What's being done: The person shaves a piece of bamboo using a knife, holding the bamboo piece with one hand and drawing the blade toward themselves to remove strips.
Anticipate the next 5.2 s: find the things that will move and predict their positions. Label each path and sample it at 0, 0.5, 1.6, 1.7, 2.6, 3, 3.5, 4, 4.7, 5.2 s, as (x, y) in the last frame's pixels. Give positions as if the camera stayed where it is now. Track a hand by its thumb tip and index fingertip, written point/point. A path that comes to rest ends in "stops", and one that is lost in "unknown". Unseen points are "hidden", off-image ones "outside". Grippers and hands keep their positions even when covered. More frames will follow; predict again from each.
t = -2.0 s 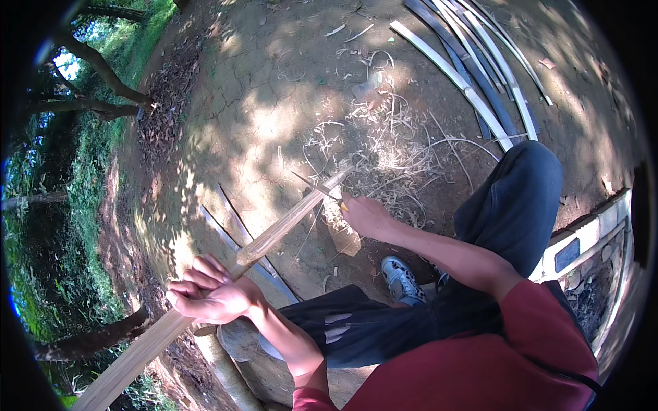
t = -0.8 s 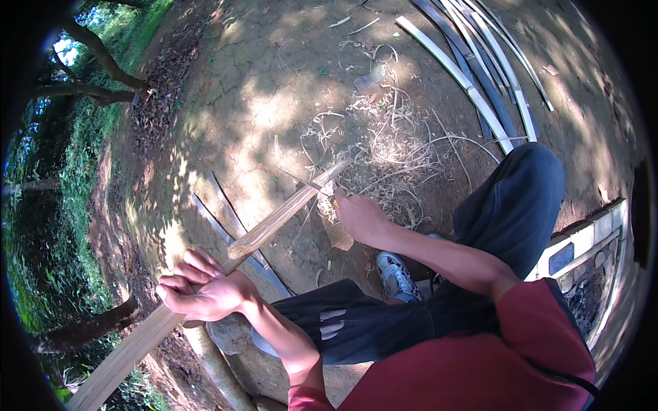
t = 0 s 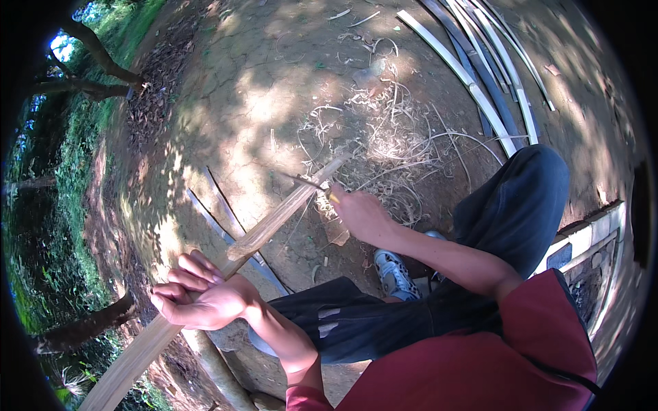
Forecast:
long wide bamboo slat: (231, 261) (230, 259) (241, 263) (239, 264) (233, 256) (229, 260) (226, 251) (222, 250) (222, 244) (219, 238)
yellow-handled knife: (318, 187) (313, 193) (333, 177) (320, 184) (332, 175) (312, 182) (333, 177) (326, 176) (337, 172) (354, 164)
left hand: (150, 299)/(181, 296) (149, 298)/(184, 296) (162, 304)/(199, 299) (161, 305)/(198, 302) (153, 295)/(188, 293) (150, 298)/(184, 296) (145, 288)/(178, 288) (141, 287)/(173, 287) (136, 283)/(169, 282) (133, 276)/(166, 276)
right hand: (333, 204)/(338, 193) (329, 208)/(337, 199) (345, 193)/(352, 187) (334, 201)/(342, 193) (343, 193)/(350, 186) (331, 199)/(337, 192) (343, 192)/(350, 186) (342, 193)/(348, 188) (346, 187)/(353, 184) (360, 178)/(366, 178)

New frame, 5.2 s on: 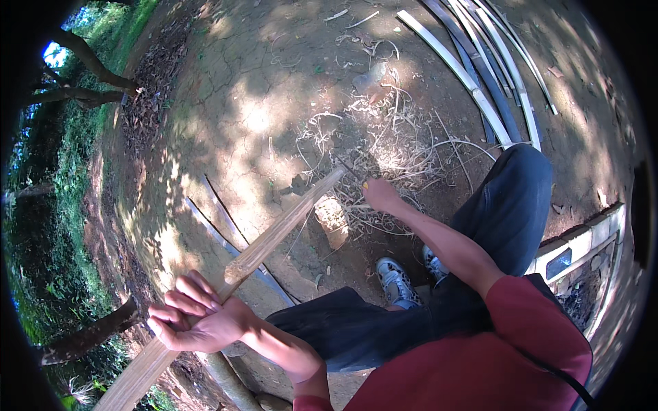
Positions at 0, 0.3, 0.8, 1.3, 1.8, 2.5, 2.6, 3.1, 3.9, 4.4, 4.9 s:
long wide bamboo slat: (227, 281) (220, 278) (218, 275) (212, 276) (216, 272) (221, 275) (221, 278) (222, 278) (218, 281) (215, 279) (207, 281)
yellow-handled knife: (355, 175) (343, 175) (339, 182) (338, 186) (351, 181) (340, 188) (347, 179) (350, 177) (331, 184) (343, 182) (351, 177)
left hand: (147, 326)/(179, 322) (143, 319)/(176, 319) (137, 316)/(169, 317) (137, 310)/(160, 306) (134, 310)/(165, 311) (141, 314)/(173, 316) (140, 320)/(172, 321) (143, 316)/(174, 317) (143, 321)/(175, 318) (139, 312)/(171, 311) (141, 310)/(174, 308)
right hand: (361, 190)/(367, 189) (353, 190)/(359, 185) (350, 192)/(356, 186) (353, 204)/(355, 193) (364, 194)/(367, 187) (355, 205)/(357, 195) (359, 194)/(364, 187) (360, 190)/(364, 182) (347, 200)/(350, 191) (356, 200)/(360, 188) (367, 195)/(368, 181)

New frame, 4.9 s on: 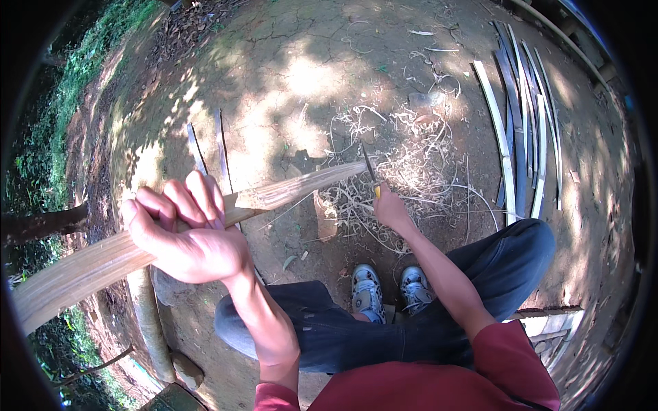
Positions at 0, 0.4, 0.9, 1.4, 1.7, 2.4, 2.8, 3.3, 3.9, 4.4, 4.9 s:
long wide bamboo slat: (239, 204) (237, 212) (235, 206) (236, 208) (234, 206) (231, 202) (247, 208) (241, 223) (251, 239) (274, 243) (268, 232)
yellow-handled knife: (372, 176) (360, 173) (369, 170) (385, 183) (371, 158) (378, 176) (366, 174) (347, 177) (324, 212) (328, 209) (358, 182)
right hand: (379, 198)/(385, 187) (368, 194)/(372, 185) (374, 191)/(381, 183) (385, 195)/(392, 190) (372, 182)/(378, 176) (379, 193)/(386, 187) (370, 195)/(376, 191) (353, 207)/(361, 197) (350, 245)/(352, 227) (343, 242)/(353, 227) (365, 212)/(372, 203)

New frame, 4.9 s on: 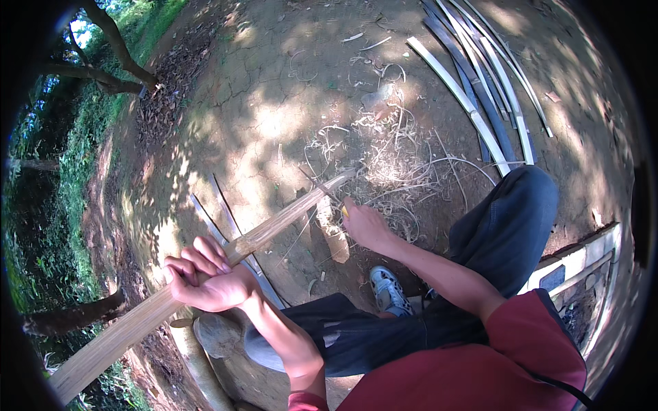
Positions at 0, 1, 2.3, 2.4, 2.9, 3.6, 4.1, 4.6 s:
long wide bamboo slat: (236, 249) (203, 266) (200, 248) (199, 251) (202, 256) (203, 253) (202, 258) (205, 263)
yellow-handled knife: (331, 195) (351, 177) (289, 220) (287, 222) (295, 221) (304, 215) (298, 220) (301, 222)
left hand: (163, 270)/(192, 276) (146, 282)/(163, 295) (130, 300)/(154, 267) (130, 305)/(153, 272) (135, 321)/(159, 280) (127, 315)/(157, 280) (129, 318)/(157, 283) (131, 321)/(161, 291)
right hand: (346, 218)/(351, 208) (360, 192)/(368, 187) (306, 237)/(313, 227) (306, 238)/(311, 227) (316, 238)/(320, 228) (317, 230)/(324, 223) (329, 241)/(319, 222) (322, 235)/(320, 223)

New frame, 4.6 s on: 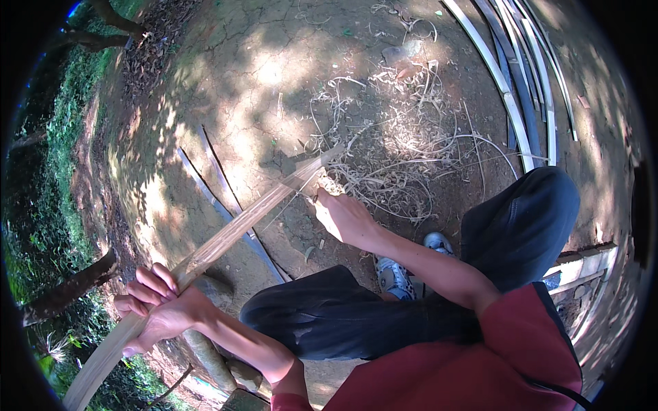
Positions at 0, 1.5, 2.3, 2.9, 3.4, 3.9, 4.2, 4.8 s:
yellow-handled knife: (305, 196) (283, 209) (302, 188) (282, 211) (295, 202) (314, 183) (313, 183) (299, 188)
left hand: (122, 353)/(146, 311) (134, 372)/(152, 323) (126, 361)/(150, 318) (121, 353)/(145, 315) (126, 360)/(151, 319) (128, 366)/(152, 321) (125, 362)/(151, 321) (120, 353)/(145, 316)
right hand: (330, 213)/(329, 198) (318, 235)/(309, 207) (321, 212)/(325, 193) (310, 225)/(306, 202) (316, 214)/(323, 207) (334, 208)/(336, 192) (336, 208)/(335, 192) (319, 210)/(321, 195)

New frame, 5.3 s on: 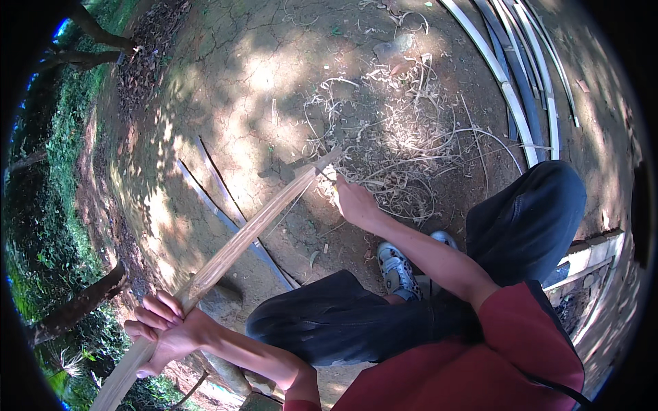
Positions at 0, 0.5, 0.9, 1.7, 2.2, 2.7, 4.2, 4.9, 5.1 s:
long wide bamboo slat: (195, 289) (192, 284) (195, 287) (194, 286) (191, 288) (197, 294) (199, 293) (192, 290) (181, 283)
yellow-handled knife: (327, 178) (314, 181) (313, 182) (299, 202) (300, 203) (299, 200) (348, 174) (353, 176) (351, 146)
left hand: (131, 374)/(154, 336) (127, 363)/(150, 328) (132, 369)/(154, 334) (133, 369)/(154, 333) (131, 368)/(152, 330) (140, 374)/(158, 334) (142, 378)/(157, 326) (140, 365)/(156, 320) (133, 343)/(145, 302)
right hand: (345, 193)/(344, 184) (332, 199)/(335, 188) (336, 197)/(337, 187) (325, 220)/(327, 208) (327, 214)/(328, 203) (324, 217)/(322, 207) (359, 188)/(364, 179) (363, 187)/(367, 180) (363, 159)/(369, 153)

